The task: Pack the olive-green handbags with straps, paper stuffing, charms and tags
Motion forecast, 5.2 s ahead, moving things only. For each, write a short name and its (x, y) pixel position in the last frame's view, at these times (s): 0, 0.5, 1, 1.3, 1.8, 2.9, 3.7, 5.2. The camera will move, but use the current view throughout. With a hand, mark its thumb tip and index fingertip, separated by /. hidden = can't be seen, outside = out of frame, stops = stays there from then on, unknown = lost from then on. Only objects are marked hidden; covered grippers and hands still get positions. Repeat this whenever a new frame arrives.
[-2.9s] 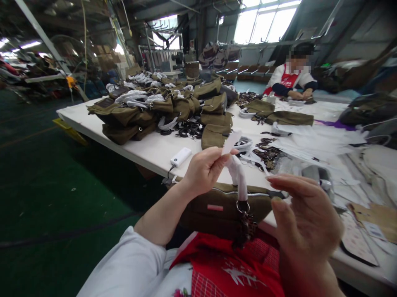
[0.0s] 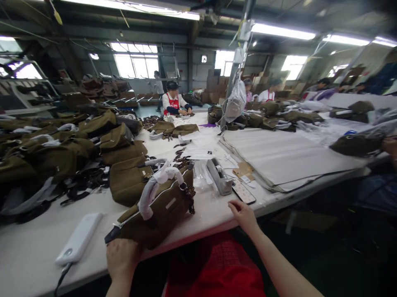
brown hang tag with white label: (244, 178) (243, 173) (251, 172) (223, 205) (184, 263) (173, 265) (169, 281) (159, 231)
left hand: (138, 238)/(138, 234) (139, 240)/(139, 233) (120, 235)/(109, 228) (168, 273)/(174, 259) (166, 247)/(175, 246) (168, 252)/(174, 253) (126, 248)/(134, 243) (142, 219)/(150, 219)
right hand: (230, 203)/(229, 204) (243, 178)/(249, 176) (251, 174)/(252, 177) (220, 207)/(217, 202) (181, 273)/(177, 268) (176, 266)/(174, 265) (177, 273)/(174, 278) (158, 203)/(159, 204)

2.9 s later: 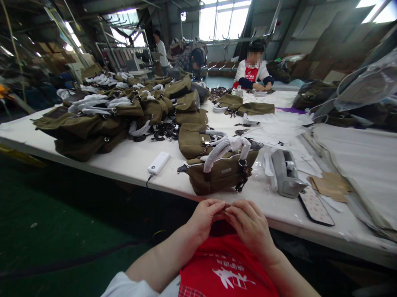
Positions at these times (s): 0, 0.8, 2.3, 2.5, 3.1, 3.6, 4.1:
brown hang tag with white label: (222, 213) (216, 220) (216, 185) (217, 187) (214, 187) (219, 183) (219, 186)
left hand: (226, 202)/(227, 206) (199, 180)/(201, 181) (209, 169)/(212, 172) (211, 168)/(215, 170) (211, 165)/(215, 166) (225, 163)/(220, 166) (229, 166)/(226, 169)
right hand: (228, 215)/(226, 213) (230, 219)/(226, 221) (224, 164)/(222, 165) (221, 164)/(220, 166) (221, 164)/(218, 161) (225, 161)/(223, 164) (229, 161)/(227, 165)

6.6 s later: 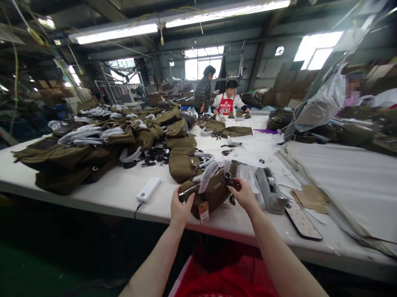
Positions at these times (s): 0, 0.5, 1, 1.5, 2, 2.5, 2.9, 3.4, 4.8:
olive-green handbag with wrapped handles: (211, 191) (196, 188) stops
white tissue paper sheet: hidden hidden hidden hidden hidden (207, 242) (188, 248) (186, 239) (214, 221)
dark brown flower charm: (232, 194) (214, 202) (213, 204) (213, 198) (212, 198) (212, 195) (210, 201) (214, 198) (216, 199)
left hand: (193, 194)/(182, 186) (163, 180)/(152, 175) (208, 209)/(209, 206) (208, 213)/(210, 217) (212, 214)/(213, 220) (211, 218)/(212, 211) (189, 220)/(194, 218) (185, 216)/(189, 213) (209, 190)/(211, 190)
right hand: (229, 185)/(231, 180) (215, 205)/(217, 208) (219, 216)/(217, 206) (257, 168)/(254, 161) (260, 167)/(256, 165) (225, 286)/(221, 296) (215, 203)/(222, 193) (212, 198)/(217, 195) (220, 207)/(220, 208)

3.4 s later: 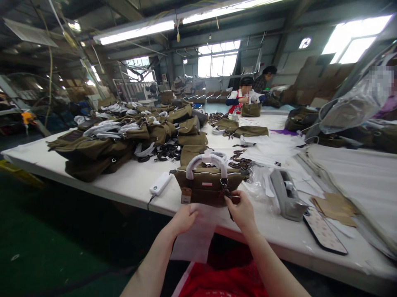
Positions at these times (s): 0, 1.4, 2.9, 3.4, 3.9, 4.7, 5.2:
white tissue paper sheet: (197, 233) (228, 219) (220, 230) (216, 232) (213, 236) stops
dark brown flower charm: (227, 196) (230, 197) (218, 225) (211, 234) (209, 237) hidden hidden
left hand: (198, 212)/(200, 209) (223, 189)/(225, 188) (231, 203)/(230, 197) (226, 206)/(227, 204) (228, 206)/(228, 205) (227, 215)/(221, 202) (223, 220)/(220, 201)
right hand: (226, 196)/(230, 195) (234, 206)/(233, 208) (232, 196)/(228, 202) (225, 199)/(229, 207) (225, 201)/(228, 206) (225, 206)/(226, 212) (224, 206)/(224, 211)

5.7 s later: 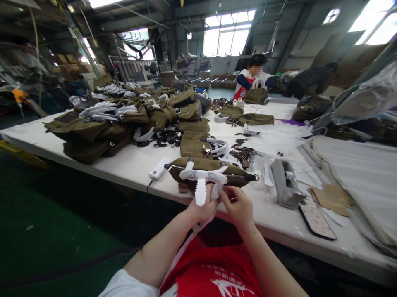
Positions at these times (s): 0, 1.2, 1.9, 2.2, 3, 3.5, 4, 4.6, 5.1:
white tissue paper sheet: (210, 208) (215, 192) (199, 219) (203, 221) (210, 223) (209, 223) (211, 217) (211, 219) (212, 215)
dark brown flower charm: hidden hidden hidden (199, 222) (211, 217) (211, 217) hidden hidden hidden
left hand: (220, 198)/(220, 189) (220, 198)/(216, 187) (217, 206)/(220, 192) (221, 182)/(223, 193) (220, 184)/(226, 190) (221, 186)/(228, 191) unknown
right hand: (221, 192)/(224, 192) (222, 190)/(223, 194) (222, 190)/(224, 194) (223, 188)/(225, 193) (224, 200)/(224, 190) (221, 193)/(223, 184) (226, 189)/(225, 187) (225, 187)/(226, 191) (274, 185)/(274, 185)

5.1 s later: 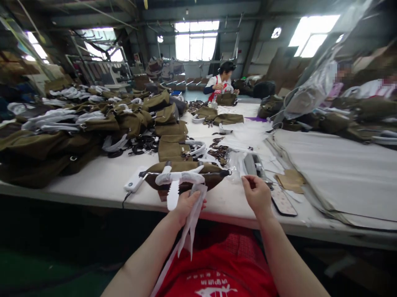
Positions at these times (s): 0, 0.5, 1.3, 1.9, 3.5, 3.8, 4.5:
white tissue paper sheet: (191, 219) (194, 220) (192, 219) (184, 226) (184, 228) (189, 231) (181, 210)
left hand: (202, 190)/(202, 194) (205, 191)/(204, 195) (202, 190)/(202, 194) (201, 191)/(201, 195) (194, 187)/(203, 197) (190, 226)/(188, 208) (181, 204)/(183, 192)
right hand: (244, 179)/(244, 179) (270, 177)/(269, 181) (240, 192)/(242, 196) (200, 189)/(206, 195) (207, 190)/(205, 203) (200, 193)/(197, 198) (186, 193)/(190, 204)

